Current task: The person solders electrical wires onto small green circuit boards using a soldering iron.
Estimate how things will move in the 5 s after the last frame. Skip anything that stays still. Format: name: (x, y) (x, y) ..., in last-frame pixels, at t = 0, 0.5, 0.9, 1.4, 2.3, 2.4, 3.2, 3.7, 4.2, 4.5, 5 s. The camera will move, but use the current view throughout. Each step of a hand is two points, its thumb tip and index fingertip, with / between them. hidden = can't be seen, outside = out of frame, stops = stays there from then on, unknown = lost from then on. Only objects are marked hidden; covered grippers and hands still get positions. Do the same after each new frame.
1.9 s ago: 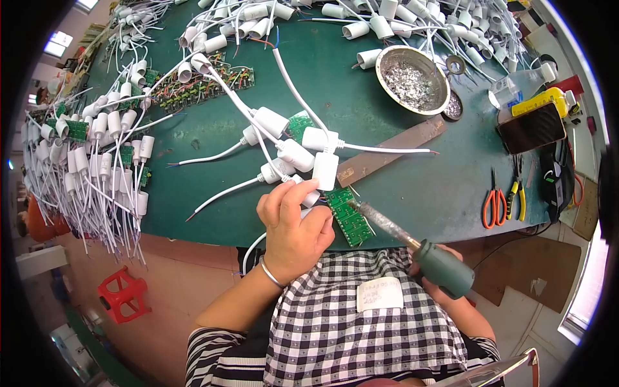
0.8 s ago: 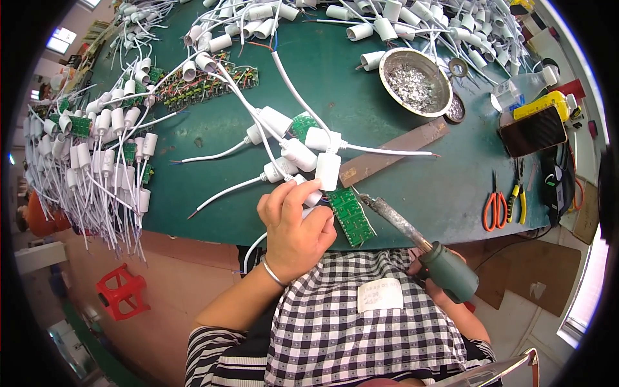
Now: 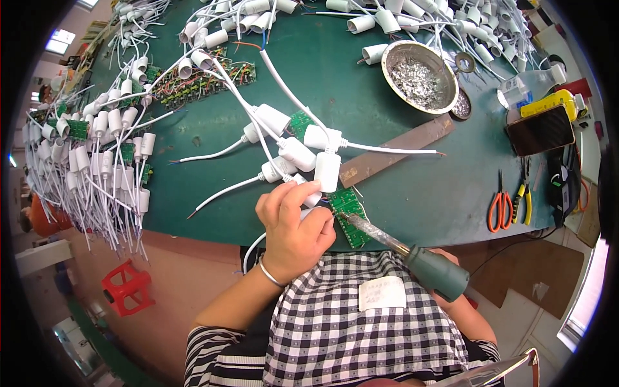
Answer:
green soldering gun: (429, 267) (463, 252) (492, 163) (522, 196) (524, 201) (523, 207) (467, 233) (448, 247) (439, 252) (433, 259) (428, 262)
white lamp socket with cable: hidden hidden hidden (357, 26) (315, 56) (314, 53) (275, 233) (296, 211) (304, 198) stops
left hand: (320, 221)/(323, 218) (322, 218)/(326, 217) (320, 224)/(319, 217) (335, 9)/(368, 4) (318, 70)/(320, 47) (319, 68)/(321, 44) (303, 234)/(294, 222) (322, 223)/(325, 212) stops
right hand: (420, 287)/(417, 261) (442, 264)/(437, 239) (478, 185)/(479, 163) (506, 211)/(505, 184) (509, 220)/(504, 189) (508, 226)/(503, 196) (449, 256)/(444, 226) (435, 269)/(424, 242) (421, 272)/(417, 256) (415, 272)/(413, 260) (408, 280)/(413, 256)

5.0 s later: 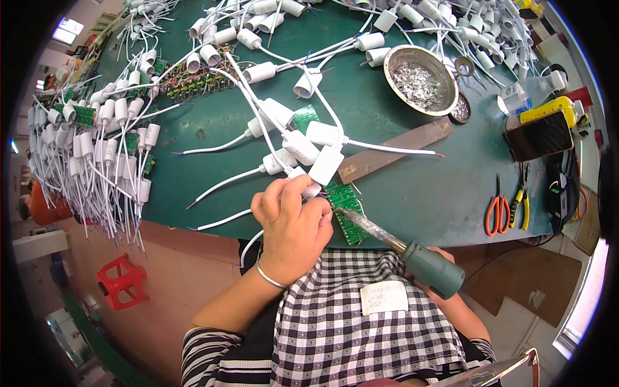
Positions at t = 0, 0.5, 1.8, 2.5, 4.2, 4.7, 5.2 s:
green soldering gun: (425, 264) (439, 260) (502, 200) (494, 205) (425, 270) (437, 267) (432, 269)
white lamp socket with curved cable: hidden hidden (306, 218) (322, 191) stops
white lamp socket with cable: (307, 193) (308, 192) hidden hidden (307, 214) stops
right hand: (404, 282)/(409, 258) (411, 276)/(417, 251) (485, 222)/(489, 189) (482, 226)/(477, 197) (411, 283)/(407, 272) (415, 281)/(416, 260) (415, 281)/(411, 267)

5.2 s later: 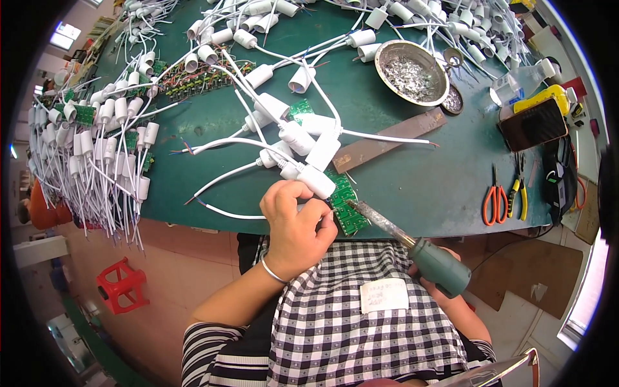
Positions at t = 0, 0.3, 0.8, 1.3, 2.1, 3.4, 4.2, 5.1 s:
green soldering gun: (431, 261) (430, 264) (424, 265) (444, 255) (457, 233) (443, 262) (423, 268) (412, 195)
white lamp socket with cable: (246, 39) (246, 39) (246, 39) (246, 39) (245, 41) (304, 231) hidden (310, 230)
left hand: (322, 217)/(322, 215) (321, 220)/(325, 220) (321, 220)/(327, 221) (323, 218)/(326, 220) (262, 30)/(231, 23) (326, 233)/(327, 228) unknown
right hand: (415, 274)/(410, 260) (413, 277)/(411, 263) (411, 278)/(406, 268) (422, 268)/(417, 255) (445, 253)/(430, 224) (423, 277)/(418, 266) (409, 289)/(418, 256) (414, 245)/(380, 180)

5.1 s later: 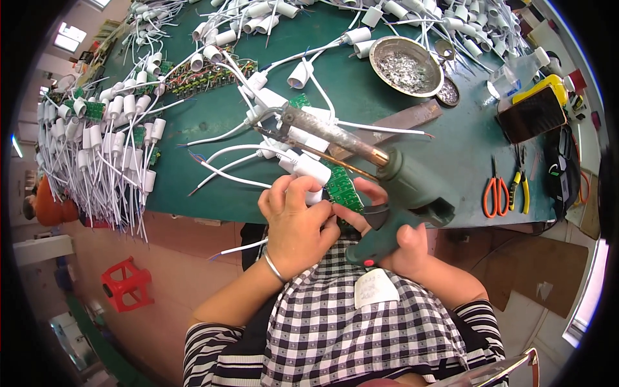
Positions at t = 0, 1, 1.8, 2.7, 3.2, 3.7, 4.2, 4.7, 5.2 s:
green soldering gun: (406, 182) (448, 228) (423, 197) (449, 227) (430, 264) (425, 265) (464, 197) (421, 113) (439, 101)
green circuit board strip with white sockets attached: (326, 160) (324, 159) (324, 159) (324, 159) (324, 159) (324, 159) (324, 159) (325, 153) (295, 195)
white lamp socket with curved cable: (312, 169) (312, 169) (312, 169) (312, 169) (312, 169) (312, 169) (312, 169) (312, 169) (262, 186)
white lamp socket with cable: (309, 223) (308, 226) (307, 221) hidden hidden hidden hidden hidden (257, 243)
left hand: (328, 220)/(325, 217) (325, 225)/(327, 218) (323, 226)/(325, 220) (325, 224)/(324, 222) (325, 223)/(325, 221) (325, 222)/(326, 221) (326, 219)/(326, 218) (324, 215)/(324, 214) (269, 249)/(261, 247)
right hand: (408, 230)/(376, 169) (429, 261)/(402, 226) (412, 237)/(384, 189) (435, 260)/(410, 214) (413, 277)/(412, 262) (407, 287)/(415, 255) (453, 230)/(438, 189) (427, 138)/(401, 115) (442, 127)/(421, 104)

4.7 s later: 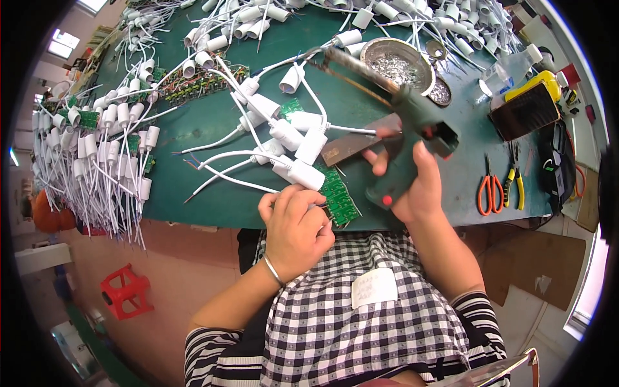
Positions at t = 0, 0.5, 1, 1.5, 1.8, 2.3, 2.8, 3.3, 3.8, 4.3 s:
green soldering gun: (416, 118) (434, 104) (536, 140) (500, 127) (498, 123) (489, 124) (491, 139) (493, 148) stops
green circuit board strip with white sockets attached: (318, 163) (291, 207) (68, 150) (94, 122) (91, 126) (82, 134) stops
green circuit board strip: (203, 85) (203, 85) (203, 85) (203, 85) (203, 85) (203, 85) (184, 77) (230, 154) (274, 155) (325, 161)
flat rusty metal bar: (372, 138) (372, 138) (372, 138) (372, 138) (372, 138) (372, 138) (372, 138) (372, 138) (372, 138) (372, 123)
white lamp socket with curved cable: (307, 175) (252, 200) hidden hidden hidden hidden hidden hidden hidden hidden
left hand: (319, 225)/(319, 225) (263, 262)/(254, 260) (33, 219)/(34, 176) (61, 150)/(59, 148) (78, 141)/(75, 141) (148, 83)/(148, 69) (190, 72)/(194, 54) (246, 139)/(235, 98) (305, 178)/(296, 142) (340, 153)/(342, 126)
right hand: (423, 144)/(396, 120) (438, 131)/(415, 108) (531, 161)/(519, 126) (496, 141)/(478, 112) (496, 144)/(477, 115) (489, 146)/(470, 116) (490, 161)/(473, 131) (489, 175)/(475, 142) (488, 173)/(474, 138) (488, 169)/(473, 137)

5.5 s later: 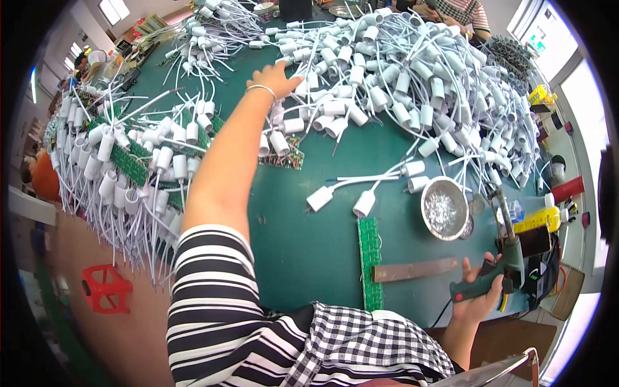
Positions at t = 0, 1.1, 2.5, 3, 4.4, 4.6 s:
green soldering gun: (510, 257) (503, 265) (484, 267) (462, 270) (439, 283) (429, 283)
white lamp socket with cable: (262, 146) (262, 146) (356, 220) (339, 227) (339, 220) (337, 219)
left hand: (303, 83)/(285, 66) (249, 126)/(274, 121) (347, 230)/(356, 206) (347, 234)/(346, 228) (339, 234)/(349, 227) (339, 233)/(347, 226)
right hand: (501, 279)/(498, 255) (495, 285)/(492, 260) (477, 290)/(472, 262) (452, 294)/(450, 265) (421, 300)/(419, 285) (415, 296)/(416, 277)

